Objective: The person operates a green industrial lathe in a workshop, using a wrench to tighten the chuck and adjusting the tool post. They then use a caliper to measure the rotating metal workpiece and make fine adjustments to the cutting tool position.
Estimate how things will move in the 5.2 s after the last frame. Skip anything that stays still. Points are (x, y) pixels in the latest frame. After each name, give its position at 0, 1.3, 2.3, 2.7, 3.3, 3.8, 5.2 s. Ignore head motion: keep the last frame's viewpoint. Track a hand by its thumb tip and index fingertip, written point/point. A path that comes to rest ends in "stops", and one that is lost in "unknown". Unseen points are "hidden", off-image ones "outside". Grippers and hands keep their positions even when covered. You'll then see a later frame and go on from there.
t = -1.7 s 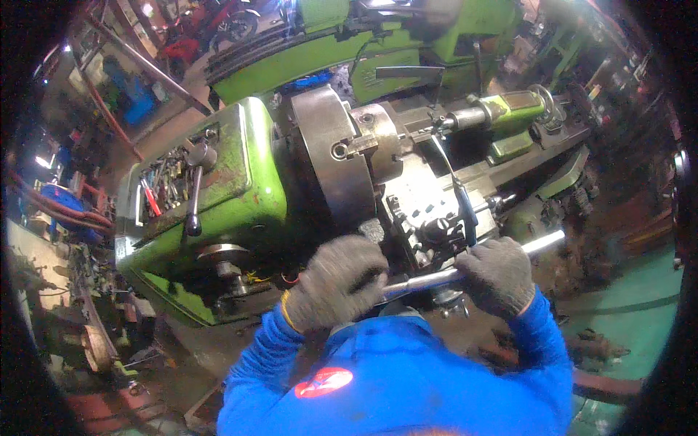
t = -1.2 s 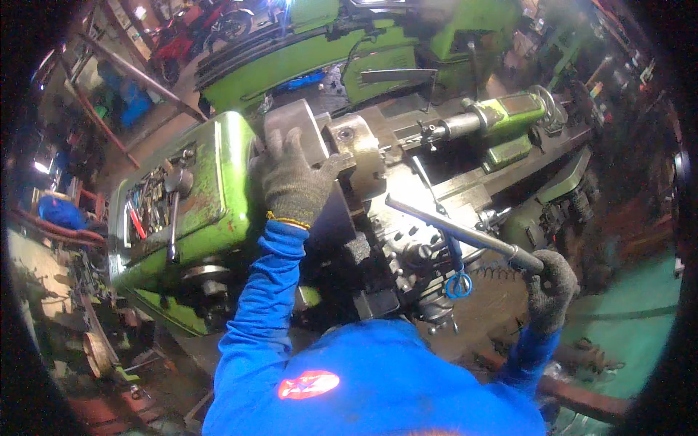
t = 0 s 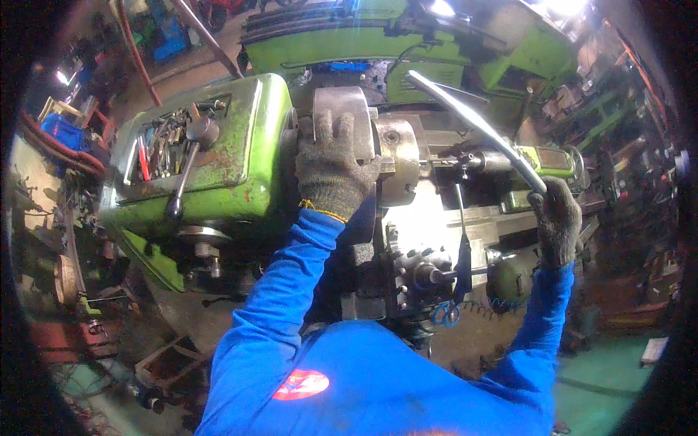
chuck key with long steel pipe handle: (480, 125) (438, 95) (425, 92) (448, 103) (407, 78) (352, 92) (459, 83)
large round steel lathe chuck: (358, 155) (358, 152) (361, 152) (366, 174) stops
left hand: (384, 164)/(346, 116) (370, 165)/(346, 121) (389, 162)/(355, 113) (422, 110)/(409, 91) (411, 92)/(413, 66) (443, 135)/(430, 112) (454, 33)/(443, 26)
right hand: (537, 195)/(543, 183) (467, 113)/(478, 109) (454, 96)/(457, 90) (497, 130)/(503, 123) (560, 287)/(559, 273) (557, 247)/(556, 229) (487, 162)/(473, 128)

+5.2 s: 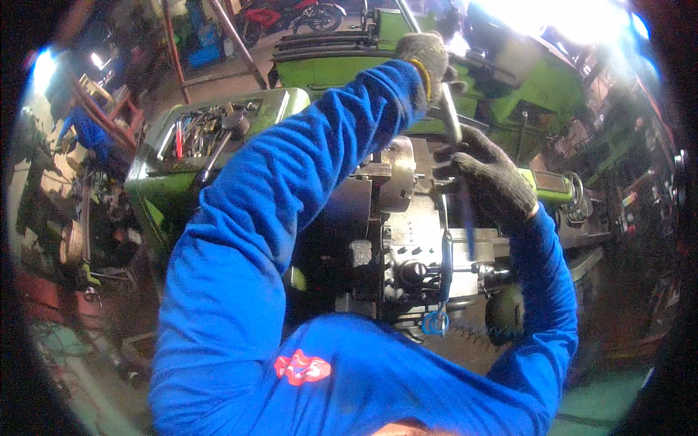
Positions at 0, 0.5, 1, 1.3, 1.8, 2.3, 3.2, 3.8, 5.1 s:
chuck key with long steel pipe handle: (445, 98) (434, 127) (436, 108) (440, 116) (445, 135) (452, 154) (452, 151) (455, 129) (405, 100)
left hand: (447, 59)/(439, 54) (420, 129)/(407, 112) (412, 114)/(399, 110) (394, 123)/(393, 116) (397, 116)/(392, 115) (418, 122)/(410, 121) (401, 116)/(398, 110) (394, 99)/(405, 93) (380, 120)/(374, 115)
right hand: (459, 154)/(453, 132) (469, 151)/(476, 151) (472, 113)/(479, 108) (507, 129)/(517, 129) (502, 173)/(522, 179) (494, 211)/(515, 229) (489, 208)/(507, 212) (515, 184)/(511, 161) (422, 95)/(418, 89)

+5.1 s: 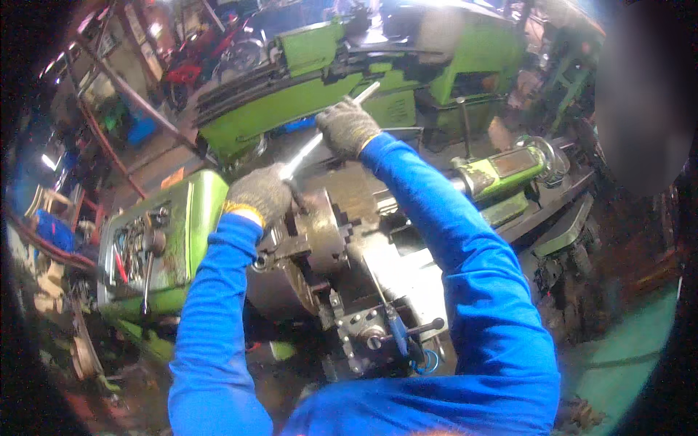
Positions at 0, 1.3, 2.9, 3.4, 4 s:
chuck key with long steel pipe handle: (311, 145) (322, 137) hidden (338, 142) (324, 138)
left hand: (287, 184)/(282, 177) (274, 177)/(265, 175) (283, 175)/(260, 175) (292, 193)/(284, 190) (279, 185)/(268, 184)
right hand: (330, 130)/(326, 123) (374, 111)/(376, 106) (405, 113)/(403, 100) (410, 103)/(407, 90) (391, 100)/(393, 95)

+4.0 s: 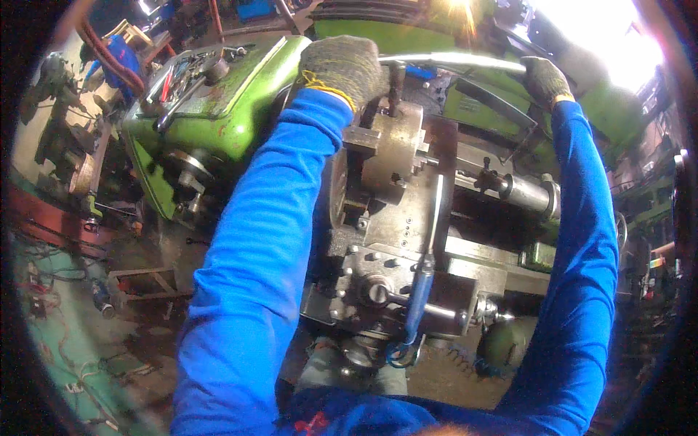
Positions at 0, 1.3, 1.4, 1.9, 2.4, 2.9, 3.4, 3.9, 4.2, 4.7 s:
chuck key with long steel pipe handle: (442, 59) (455, 65) (460, 65) (456, 63) (463, 68) (465, 70) (473, 71) (470, 75) (411, 26) (178, 237)
left hand: (376, 69)/(364, 64) (384, 53)/(374, 48) (387, 51)/(376, 46) (388, 51)/(374, 43) (393, 52)/(376, 46) (393, 55)/(379, 46) (397, 53)/(393, 46) (432, 78)/(420, 63) (402, 42)/(401, 41) (244, 292)/(236, 287)
right hand: (519, 71)/(522, 68) (530, 104)/(542, 100) (533, 102)/(545, 97) (534, 102)/(544, 101) (536, 107)/(547, 102) (540, 107)/(555, 113) (550, 125)/(555, 106) (491, 395)/(495, 396) (422, 428)/(425, 425) (415, 403)/(419, 399)

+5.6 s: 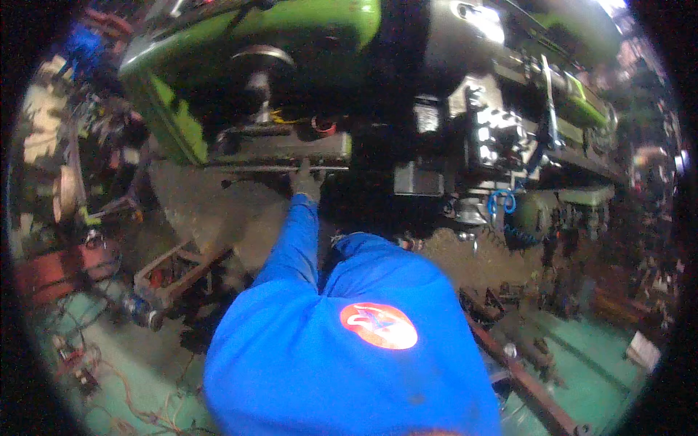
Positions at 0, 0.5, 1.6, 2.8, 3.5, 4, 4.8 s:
left hand: (310, 164)/(302, 160) (302, 161)/(299, 160) (478, 131)/(477, 104) (455, 134)/(436, 138) (441, 130)/(425, 138) (445, 119)/(429, 127) (444, 124)/(429, 132)
right hand: (457, 303)/(458, 304) (441, 311)/(441, 313) (517, 303)/(516, 295) (588, 129)/(591, 124) (605, 124)/(606, 119) (595, 98)/(596, 95) (600, 103)/(602, 99)

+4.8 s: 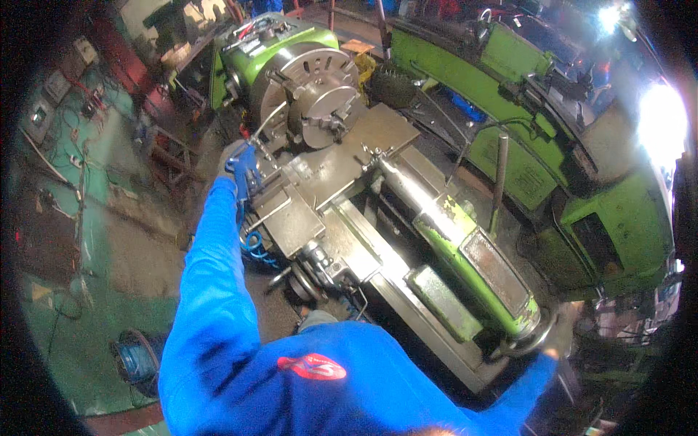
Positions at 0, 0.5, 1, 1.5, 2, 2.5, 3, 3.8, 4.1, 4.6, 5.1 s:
metal tailstock handwheel: (530, 334) (533, 334) (532, 337) (524, 342) (492, 320) (459, 309) (483, 301) (503, 304) (508, 299) (510, 284) (484, 268)
left hand: (256, 149)/(252, 151) (254, 148)/(250, 151) (254, 150)/(250, 152) (262, 144)/(257, 147) (258, 155)/(256, 157) (275, 159)/(272, 155) (265, 160)/(262, 154) (329, 189)/(329, 172) (371, 141)/(368, 150) (373, 145)/(375, 151) (373, 143)/(376, 149)
right hand: (552, 314)/(563, 314) (554, 314)/(564, 313) (552, 309)/(563, 306) (517, 352)/(510, 349) (549, 338)/(543, 334) (543, 330)/(551, 327) (546, 324)/(557, 319) (556, 309)/(564, 325) (558, 311)/(564, 330) (556, 313)/(562, 334) (559, 320)/(550, 311)

